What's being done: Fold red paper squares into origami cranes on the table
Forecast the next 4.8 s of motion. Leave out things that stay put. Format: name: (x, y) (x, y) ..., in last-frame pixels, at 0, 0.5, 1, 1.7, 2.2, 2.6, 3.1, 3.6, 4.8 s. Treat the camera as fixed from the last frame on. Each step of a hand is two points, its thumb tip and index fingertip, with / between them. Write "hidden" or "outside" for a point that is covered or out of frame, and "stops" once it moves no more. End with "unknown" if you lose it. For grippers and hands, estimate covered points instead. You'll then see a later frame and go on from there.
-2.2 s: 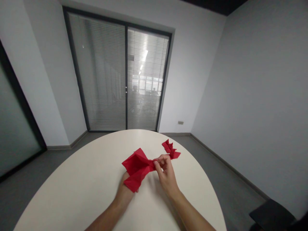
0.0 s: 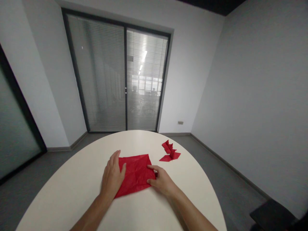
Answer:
red origami paper: (135, 174) (141, 180) stops
red origami paper: (170, 157) (169, 157) (136, 164) (140, 162) (139, 161) (136, 159) (136, 162) (138, 163) (138, 165)
left hand: (125, 164)/(122, 152) (142, 185)/(142, 170) (140, 173)/(139, 160) (140, 174)/(143, 166) (140, 170)/(139, 163) (137, 167)/(138, 168) (134, 166)/(136, 166) (137, 167)/(136, 166) (137, 167)/(136, 166)
right hand: (147, 181)/(146, 166) (173, 154)/(174, 152) (143, 162)/(144, 165) (144, 164)/(144, 165) (142, 167)/(145, 163) (140, 171)/(143, 170) (142, 166)/(141, 170) (141, 170)/(144, 166) (145, 166)/(143, 162)

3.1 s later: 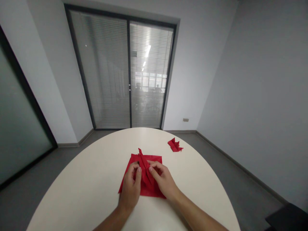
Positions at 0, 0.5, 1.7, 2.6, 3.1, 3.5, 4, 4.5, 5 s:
red origami paper: (145, 168) (146, 169) (147, 172) (146, 171) (143, 169) (146, 168) (149, 174) (148, 171) (147, 170)
left hand: (140, 167)/(142, 167) (144, 168)/(143, 167) (144, 168)/(142, 167) (141, 167)/(139, 165) (143, 168)/(139, 162) (143, 168)/(143, 163) (147, 169)/(145, 167) (141, 166)/(145, 162) (143, 169)/(145, 163)
right hand: (149, 167)/(148, 171) (148, 171)/(151, 167) (152, 167)/(149, 163) (154, 169)/(152, 169) (154, 171)/(151, 171) (155, 171)/(152, 171) (156, 171)/(152, 164) (158, 167)/(156, 166) (156, 172)/(153, 171)

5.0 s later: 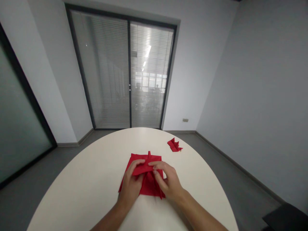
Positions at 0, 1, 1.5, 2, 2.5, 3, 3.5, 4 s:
left hand: (143, 169)/(144, 163) (144, 164)/(144, 163) (140, 161)/(142, 160) (136, 161)/(138, 161) (132, 160)/(133, 159) stops
right hand: (156, 172)/(153, 170) (151, 172)/(148, 160) (156, 166)/(156, 170) (152, 173)/(153, 168) (154, 169)/(151, 165) (156, 166)/(151, 161) (160, 160)/(158, 161) (161, 162)/(156, 162)

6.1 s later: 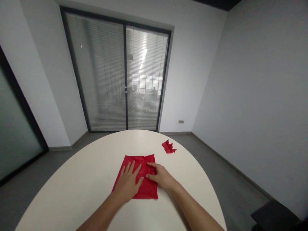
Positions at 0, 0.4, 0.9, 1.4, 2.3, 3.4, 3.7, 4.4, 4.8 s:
red origami paper: (140, 175) (135, 184) stops
red origami paper crane: (169, 149) (166, 149) (141, 160) (136, 163) (137, 164) (138, 163) (136, 164) stops
left hand: (142, 178)/(141, 165) (145, 179)/(141, 164) (137, 165)/(137, 157) (138, 165)/(138, 164) (135, 164)/(135, 167) (138, 165)/(138, 166) (135, 163)/(133, 163) stops
right hand: (148, 176)/(147, 163) (164, 153)/(164, 148) (149, 161)/(145, 161) (139, 171)/(150, 148) (143, 162)/(142, 160) (142, 163)/(142, 161) (140, 171)/(137, 158) (141, 171)/(138, 161) (145, 162)/(142, 161)

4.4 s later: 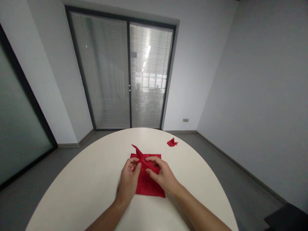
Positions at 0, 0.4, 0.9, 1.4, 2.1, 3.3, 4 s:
left hand: (141, 163)/(139, 161) (142, 163)/(139, 162) (140, 162)/(140, 158) (140, 161)/(140, 162) (146, 164)/(144, 164) (154, 174)/(150, 162) (149, 167)/(147, 168)
right hand: (148, 169)/(145, 160) (153, 161)/(149, 160) (152, 163)/(147, 161) (158, 154)/(155, 155) (154, 161)/(156, 150) (154, 158)/(155, 154) (153, 161)/(151, 150)

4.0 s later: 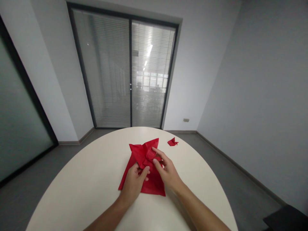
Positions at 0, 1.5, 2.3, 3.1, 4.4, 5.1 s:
red origami paper crane: (146, 155) (147, 159) (149, 165) (146, 164) (150, 164) (152, 164)
left hand: (150, 166)/(148, 167) (149, 165)/(148, 164) (149, 163)/(147, 166) (146, 161)/(145, 159) stops
right hand: (154, 160)/(152, 148) (156, 166)/(156, 160) (157, 162)/(154, 161) (153, 168)/(148, 161) (156, 158)/(155, 158) (157, 156)/(159, 160)

